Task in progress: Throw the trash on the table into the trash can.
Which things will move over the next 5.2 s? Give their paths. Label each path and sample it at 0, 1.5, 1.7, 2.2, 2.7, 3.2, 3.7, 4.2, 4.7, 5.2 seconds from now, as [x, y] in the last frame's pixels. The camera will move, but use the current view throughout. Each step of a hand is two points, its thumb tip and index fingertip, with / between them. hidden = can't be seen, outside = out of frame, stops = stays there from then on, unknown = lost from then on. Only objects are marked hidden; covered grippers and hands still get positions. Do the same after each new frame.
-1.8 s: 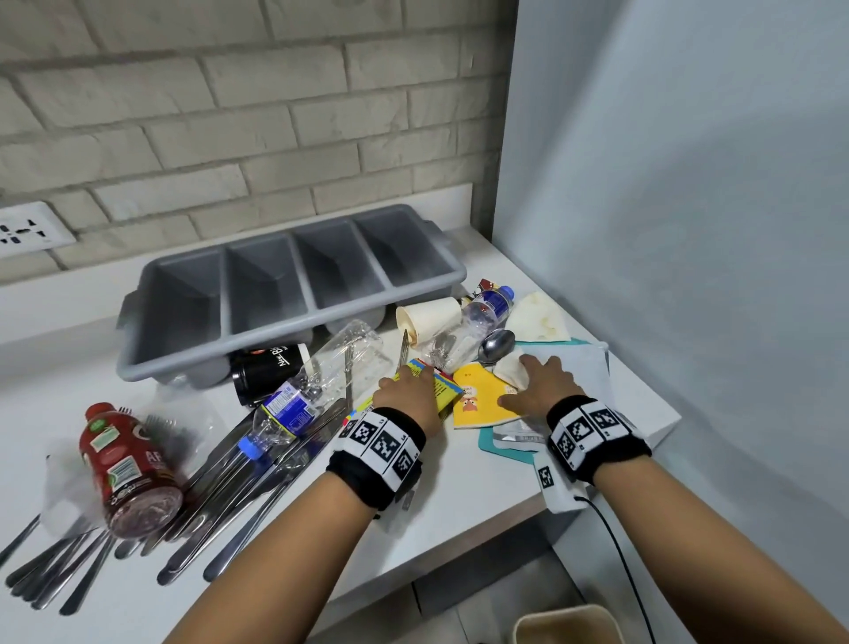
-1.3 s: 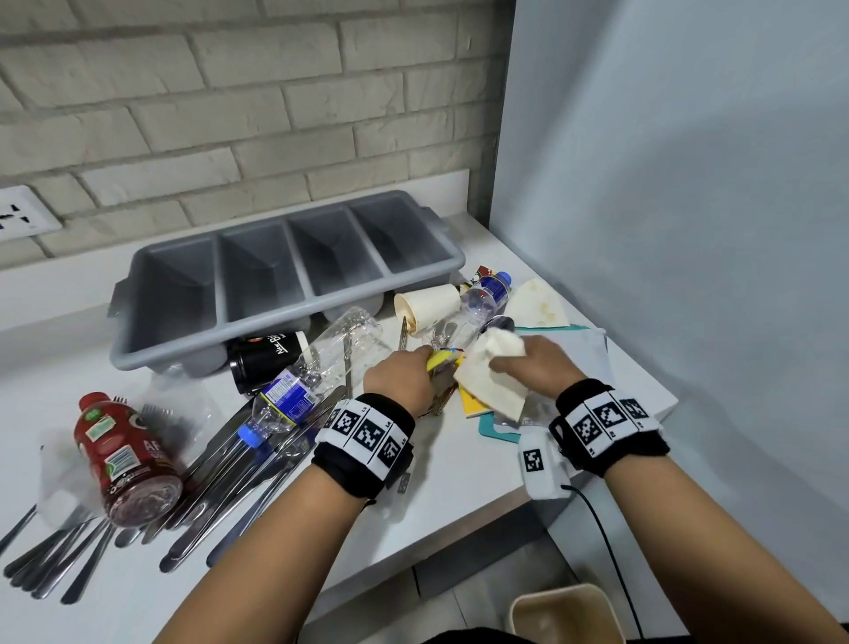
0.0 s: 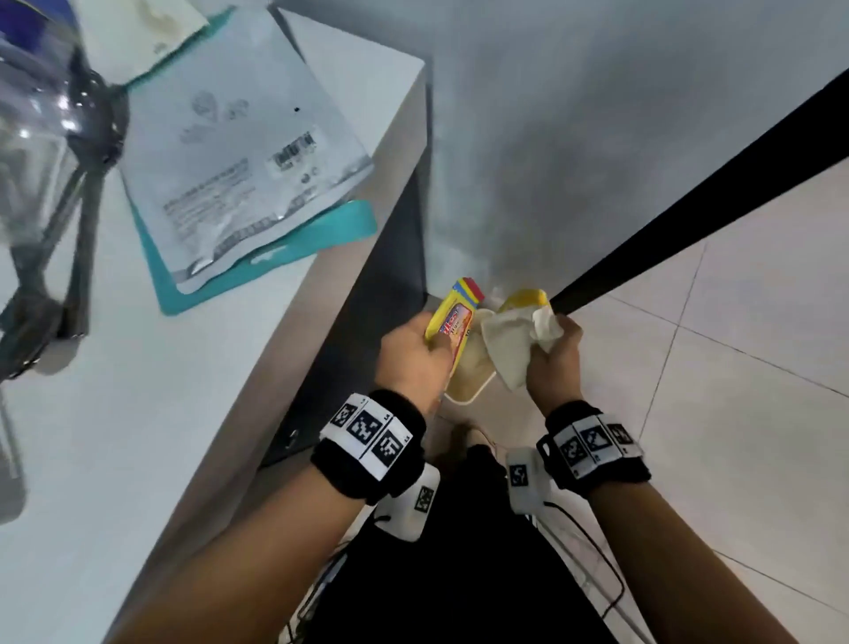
yellow striped snack wrapper: [454, 319] [454, 352] stops
crumpled white paper: [512, 341] [476, 349] [476, 349] [476, 349] [476, 349] [476, 349] [476, 349] [476, 349] [476, 349] hidden
flat yellow paper packet: [525, 300] [479, 369] [479, 369] [479, 369] [479, 369] [479, 369] [479, 369] hidden hidden hidden
clear water bottle with blue cap: [29, 113] [29, 113] [29, 113] [29, 113] outside outside [171, 17] [476, 318] [473, 362] [467, 349]
white and teal foil pouches: [239, 159] [239, 159] [239, 159] [239, 159] [219, 164] [249, 110] [400, 164] [553, 354] [502, 374] [488, 360]
left hand: [447, 333]/[455, 321] [491, 269]/[507, 260] [451, 218]/[473, 203] outside [21, 159]/outside outside [190, 174]/[60, 77] [470, 398]/[426, 333] [475, 387]/[454, 363] [469, 367]/[450, 349]
right hand: [531, 341]/[549, 321] [526, 283]/[519, 266] [516, 243]/[505, 223] [330, 112]/[330, 80] [277, 168]/[324, 92] [348, 70]/[349, 53] [504, 136]/[497, 101] [602, 365]/[605, 340] [518, 388]/[525, 374] [501, 364]/[506, 358]

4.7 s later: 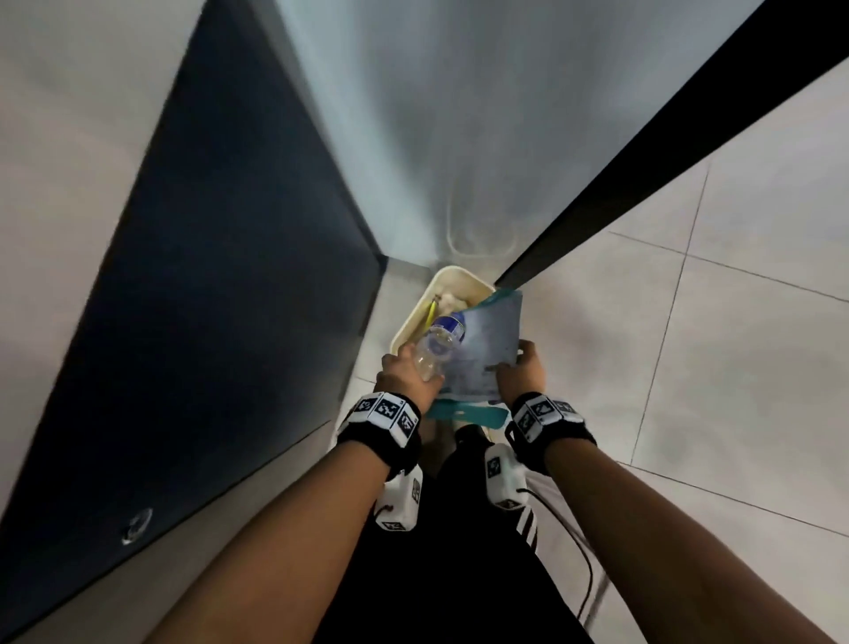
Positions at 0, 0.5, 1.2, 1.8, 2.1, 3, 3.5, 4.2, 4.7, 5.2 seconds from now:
clear water bottle with blue cap: [438, 343] [433, 322] [439, 315] stops
white and teal foil pouches: [479, 352] [463, 332] [451, 329] stops
white paper cup: outside outside outside outside outside outside outside hidden outside [415, 303]
stained flattened white paper: hidden hidden hidden hidden hidden hidden outside hidden hidden [488, 343]
small red candy wrapper: outside outside outside outside outside outside hidden hidden hidden [481, 253]
left hand: [441, 377]/[413, 347] [438, 345]/[413, 324] [419, 228]/[408, 211] unknown
right hand: [501, 368]/[509, 348] [479, 334]/[485, 326] [486, 213]/[460, 199] unknown

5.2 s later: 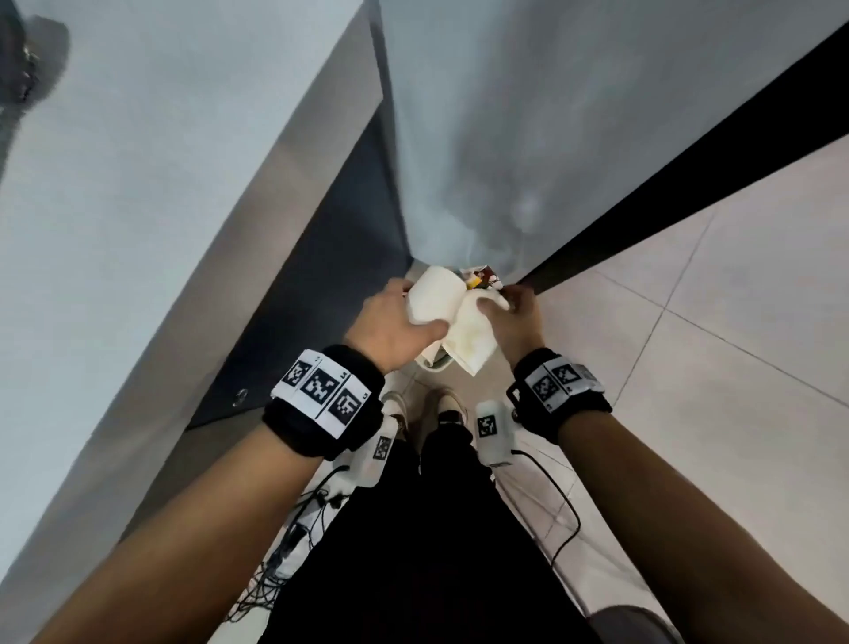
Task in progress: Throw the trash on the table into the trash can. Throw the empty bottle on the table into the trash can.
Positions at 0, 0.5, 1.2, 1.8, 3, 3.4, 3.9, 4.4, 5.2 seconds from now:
white paper cup: [434, 299] [432, 335] [440, 323] stops
stained flattened white paper: [474, 332] [459, 344] [451, 321] [451, 321] [451, 321] [451, 321] [451, 321] [451, 321] hidden
small red candy wrapper: [480, 277] [468, 314] [459, 303] [459, 303] hidden hidden hidden hidden hidden
red apple tea bottle: outside outside outside outside outside outside outside [222, 212] [426, 321]
clear water bottle with blue cap: outside outside outside outside outside outside outside [356, 151] [474, 321]
left hand: [444, 323]/[414, 288] [442, 337]/[424, 325] [441, 321]/[433, 315] [426, 257]/[426, 247] outside outside unknown
right hand: [481, 305]/[498, 294] [467, 329]/[472, 328] [474, 315]/[473, 310] [460, 251]/[455, 236] outside outside outside [366, 187]/[386, 147] [462, 325]/[484, 336]

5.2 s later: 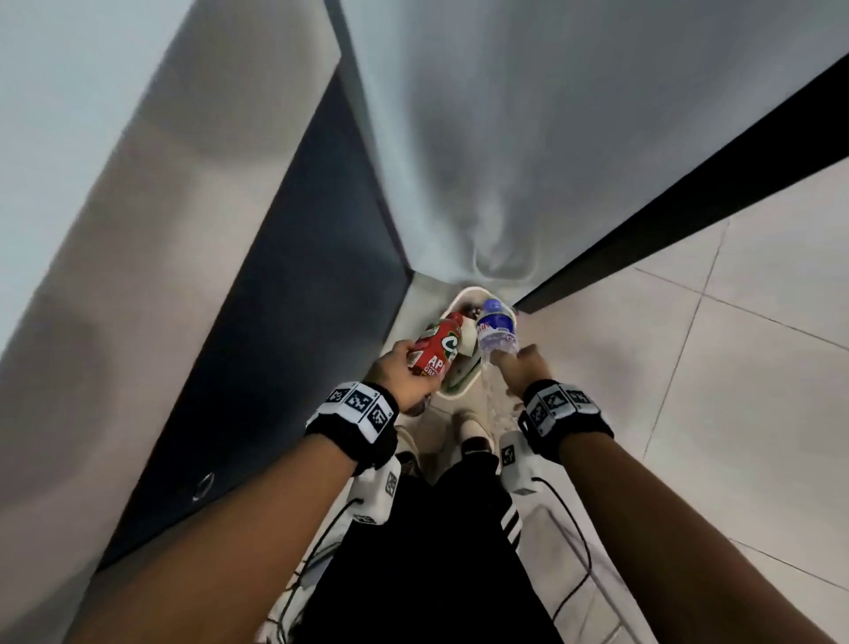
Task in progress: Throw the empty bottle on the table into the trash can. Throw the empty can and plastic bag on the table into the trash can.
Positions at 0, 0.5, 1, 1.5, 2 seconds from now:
red apple tea bottle: [436, 345] [452, 348] [453, 329] stops
clear water bottle with blue cap: [496, 341] [479, 342] [468, 352] [468, 352] hidden
left hand: [445, 379]/[421, 348] [461, 361]/[446, 342] [453, 339]/[450, 326] [266, 344]/[279, 293] unknown
right hand: [482, 348]/[509, 357] [472, 343]/[485, 349] [498, 333]/[493, 329] [384, 259]/[374, 227] unknown

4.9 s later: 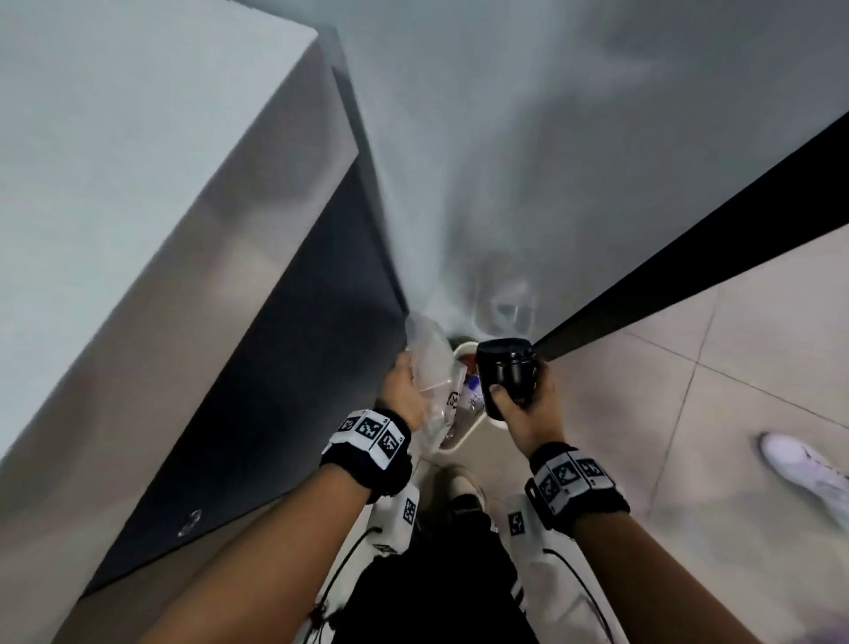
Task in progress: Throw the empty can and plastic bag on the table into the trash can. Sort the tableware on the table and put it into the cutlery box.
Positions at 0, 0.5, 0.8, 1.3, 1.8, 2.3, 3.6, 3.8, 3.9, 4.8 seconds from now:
clear plastic bag: [432, 368] [439, 366] [467, 374] [458, 401] [411, 405] stops
black lidded coffee cup: [507, 376] [472, 385] [483, 377] [477, 380] [477, 380] [477, 380] [477, 380] [477, 380] [477, 380] hidden
left hand: [427, 389]/[421, 363] [453, 386]/[450, 387] [452, 385]/[452, 382] [448, 390]/[447, 375] [444, 359]/[453, 339] outside outside outside outside unknown
right hand: [494, 393]/[524, 360] [461, 406]/[485, 377] [459, 396]/[482, 370] [491, 400]/[493, 388] [487, 359]/[476, 347] outside outside outside outside unknown

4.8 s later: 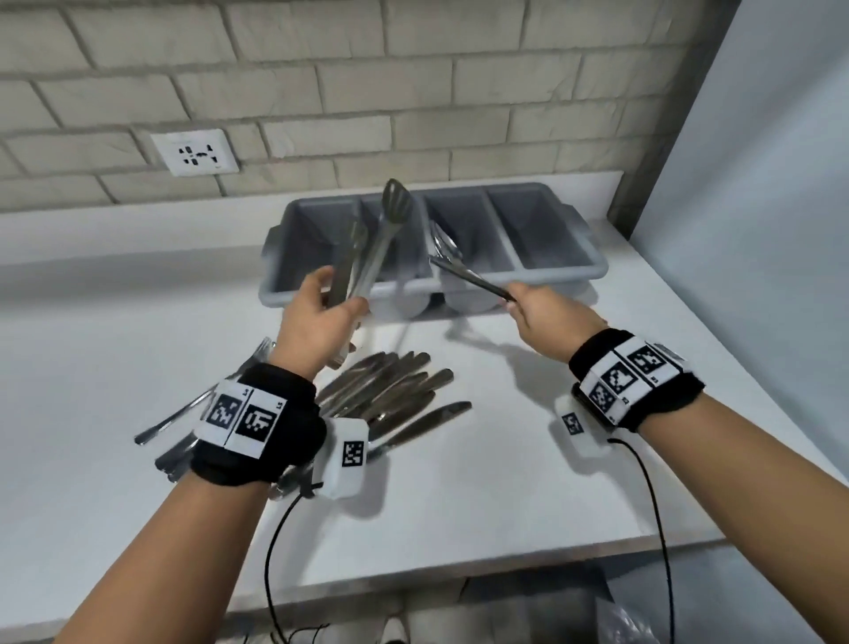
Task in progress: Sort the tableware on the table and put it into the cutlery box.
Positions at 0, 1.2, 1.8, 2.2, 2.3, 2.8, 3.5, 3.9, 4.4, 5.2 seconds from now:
metal tongs: [365, 259] [320, 244] [325, 255] stops
bunch of metal spoons: [471, 274] [393, 262] [393, 251] stops
bunch of table knives: [361, 385] [361, 385] [361, 385] [354, 384] [358, 385] [374, 389] [376, 379] [374, 375] [362, 255] [448, 196]
bunch of table knives: [401, 416] [401, 416] [401, 416] [364, 431] [367, 433] [385, 434] [386, 422] [382, 410] [403, 341] [481, 192]
left hand: [362, 297]/[334, 268] [332, 273]/[323, 267] [348, 373]/[351, 355] [333, 414]/[323, 394] [337, 415]/[328, 401] [350, 418]/[338, 418] [337, 403]/[335, 395] [339, 392]/[339, 386] [342, 305]/[348, 304] [451, 219]/[457, 213]
right hand: [510, 303]/[509, 304] [381, 235]/[387, 239] [385, 334]/[381, 327] [413, 449]/[381, 397] [414, 442]/[395, 409] [438, 414]/[426, 412] [445, 402]/[436, 403] [447, 391]/[437, 393] [468, 362]/[466, 360] [488, 245]/[492, 242]

